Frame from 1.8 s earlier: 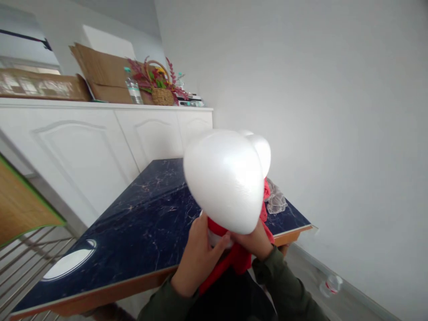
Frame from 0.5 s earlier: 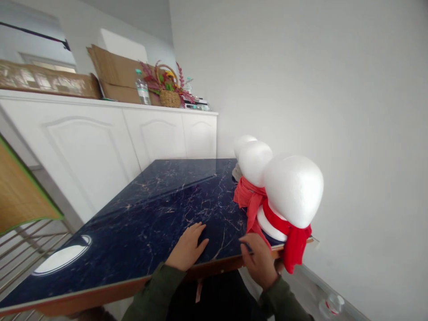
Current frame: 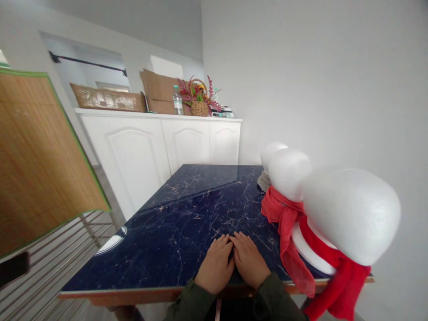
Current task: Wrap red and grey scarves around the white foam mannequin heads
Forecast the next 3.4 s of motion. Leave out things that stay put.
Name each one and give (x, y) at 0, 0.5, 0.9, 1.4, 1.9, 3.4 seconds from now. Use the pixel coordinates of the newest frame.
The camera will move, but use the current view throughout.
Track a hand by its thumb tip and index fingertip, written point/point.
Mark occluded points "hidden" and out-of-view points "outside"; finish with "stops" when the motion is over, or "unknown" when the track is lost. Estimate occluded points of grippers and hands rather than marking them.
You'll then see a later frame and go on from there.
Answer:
white foam mannequin head: (350, 218) (350, 218) (350, 218) (350, 218) (350, 218) (221, 181)
deep red scarf: (346, 278) (346, 278) (346, 278) (346, 278) (346, 278) (227, 252)
left hand: (231, 256)/(236, 243) (231, 256)/(236, 243) (231, 256)/(236, 244) (233, 258)/(236, 244) (264, 264)/(270, 246) (217, 209)/(211, 191)
right hand: (238, 249)/(230, 238) (237, 249)/(229, 239) (237, 249)/(229, 239) (244, 256)/(237, 242) (397, 262)/(393, 253) unknown

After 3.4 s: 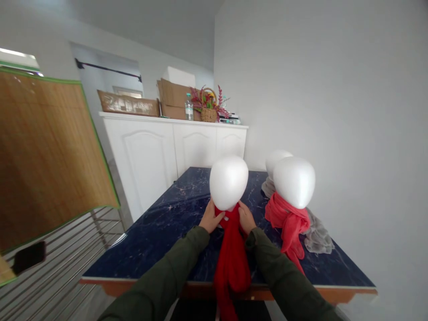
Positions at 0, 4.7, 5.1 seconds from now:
deep red scarf: (232, 252) (189, 208) (176, 238)
left hand: (224, 210)/(219, 193) (208, 165)/(206, 164) (192, 202)/(189, 196)

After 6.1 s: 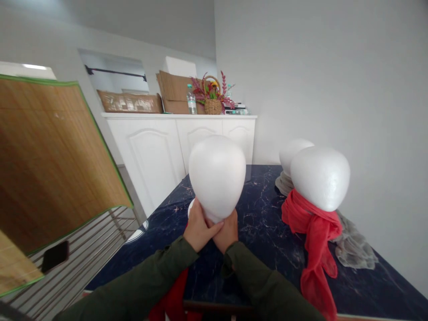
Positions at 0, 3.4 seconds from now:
white foam mannequin head: (217, 178) (174, 172)
white foam mannequin head: (320, 179) (264, 216)
coral red sheer scarf: (317, 229) (243, 263)
left hand: (221, 221)/(204, 193) (275, 298)/(272, 270)

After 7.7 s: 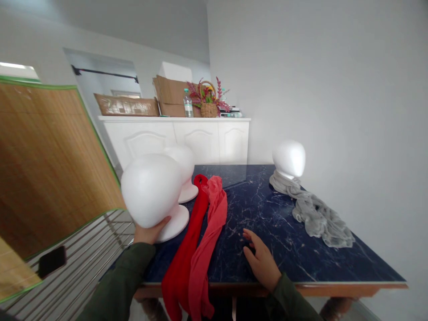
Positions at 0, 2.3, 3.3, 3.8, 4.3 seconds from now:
white foam mannequin head: (289, 160) (289, 160) (289, 163) (289, 165) (308, 191)
grey scarf: (313, 212) (313, 212) (304, 212) (300, 212) (292, 245)
left hand: (169, 216)/(151, 205) (170, 214)/(160, 205) unknown

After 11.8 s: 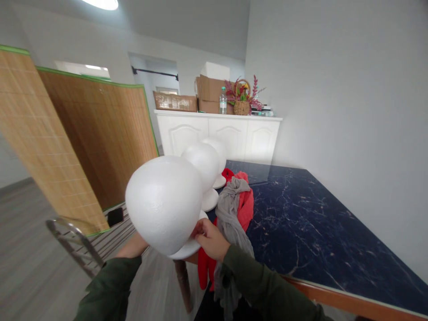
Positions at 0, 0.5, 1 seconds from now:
right hand: (198, 239)/(193, 232) (216, 241)/(210, 237) (285, 242)/(283, 231)

